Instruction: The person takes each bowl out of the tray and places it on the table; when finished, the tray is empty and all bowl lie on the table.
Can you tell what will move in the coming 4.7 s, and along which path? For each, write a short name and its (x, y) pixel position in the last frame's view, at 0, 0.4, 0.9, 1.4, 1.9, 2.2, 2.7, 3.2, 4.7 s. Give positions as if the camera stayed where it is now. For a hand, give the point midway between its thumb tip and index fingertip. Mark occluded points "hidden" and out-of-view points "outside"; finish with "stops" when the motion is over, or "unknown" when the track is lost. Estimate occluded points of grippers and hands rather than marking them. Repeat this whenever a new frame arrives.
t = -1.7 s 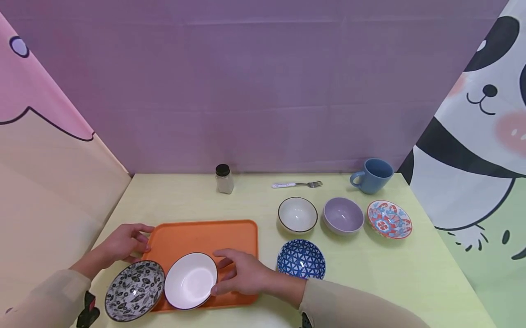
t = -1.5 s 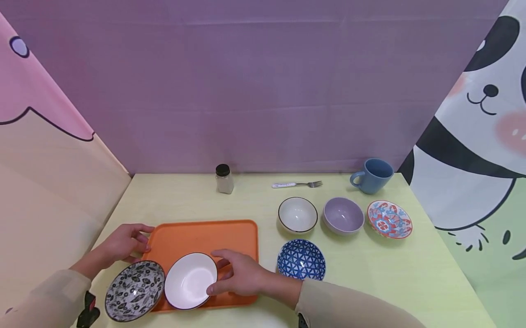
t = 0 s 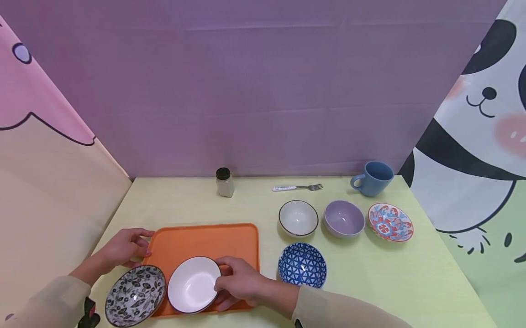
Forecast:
white bowl with dark rim: (194, 285) (199, 282) (211, 270) (236, 255) (279, 243) (305, 243) (339, 243) (352, 253) (355, 268)
right hand: (204, 273) (210, 269) (224, 257) (248, 244) (288, 237) (313, 236) (348, 239) (361, 251) (360, 265)

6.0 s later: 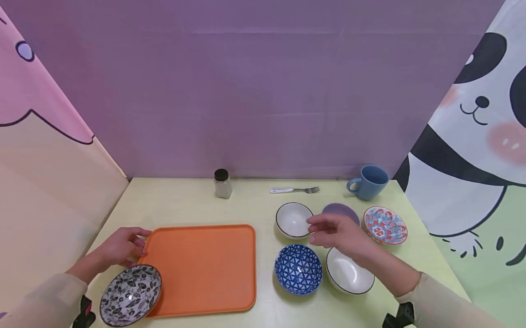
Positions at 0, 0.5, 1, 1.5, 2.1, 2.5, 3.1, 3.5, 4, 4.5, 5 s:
black and white floral bowl: (131, 295) (131, 295) (131, 295) (131, 295) (131, 295) (131, 295) (130, 295) (130, 296) (130, 297) (134, 298) (148, 296)
right hand: (300, 230) (245, 238) (203, 254) (173, 270) (155, 276) (152, 273) (147, 271) (143, 274) (144, 275) (148, 276) (162, 274)

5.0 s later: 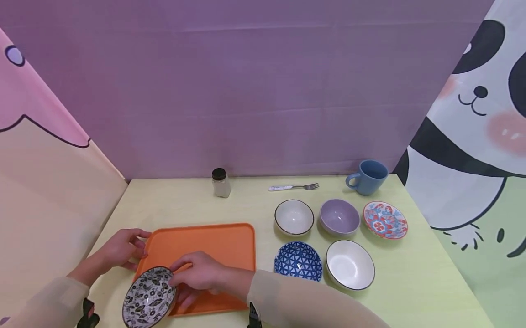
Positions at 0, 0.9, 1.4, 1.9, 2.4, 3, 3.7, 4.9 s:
black and white floral bowl: (150, 297) (175, 279) (208, 251) (243, 234) (284, 225) (331, 226) (382, 238) (404, 268)
right hand: (162, 275) (189, 254) (222, 230) (257, 217) (295, 213) (342, 216) (392, 232) (416, 266)

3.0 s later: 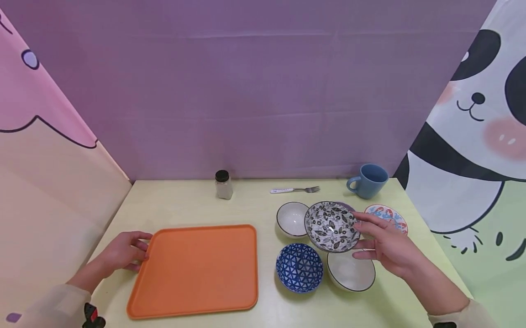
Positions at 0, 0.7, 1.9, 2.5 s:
black and white floral bowl: (332, 227) (382, 239) (404, 270) (405, 272)
right hand: (342, 218) (391, 234) (415, 269) (417, 273)

